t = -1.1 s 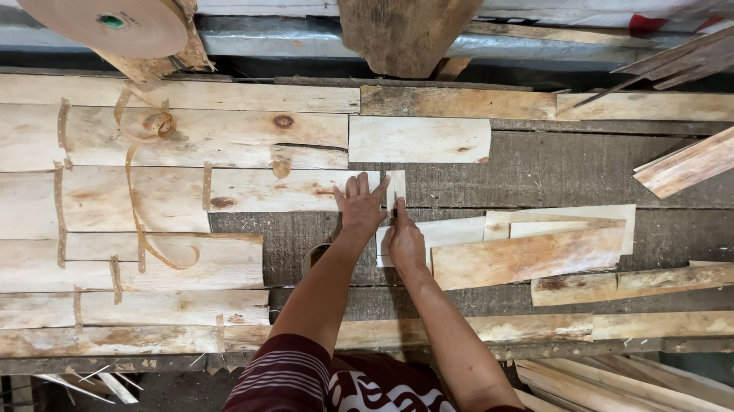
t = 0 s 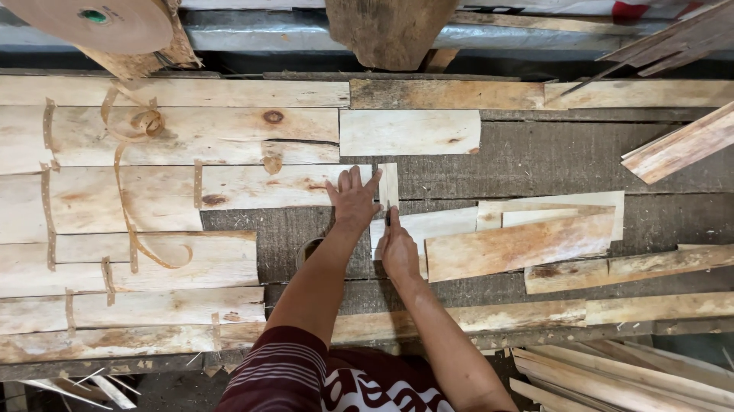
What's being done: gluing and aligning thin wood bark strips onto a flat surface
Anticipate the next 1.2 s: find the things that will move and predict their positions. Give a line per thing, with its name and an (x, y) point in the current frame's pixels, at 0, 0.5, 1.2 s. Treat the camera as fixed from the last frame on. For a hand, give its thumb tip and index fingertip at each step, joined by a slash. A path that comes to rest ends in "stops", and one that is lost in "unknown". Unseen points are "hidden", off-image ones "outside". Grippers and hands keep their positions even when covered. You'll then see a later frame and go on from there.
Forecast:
small cutting knife: (388, 216) (390, 224) (391, 184)
right hand: (386, 231)/(397, 207) (389, 239)/(400, 217) (393, 199)/(400, 176)

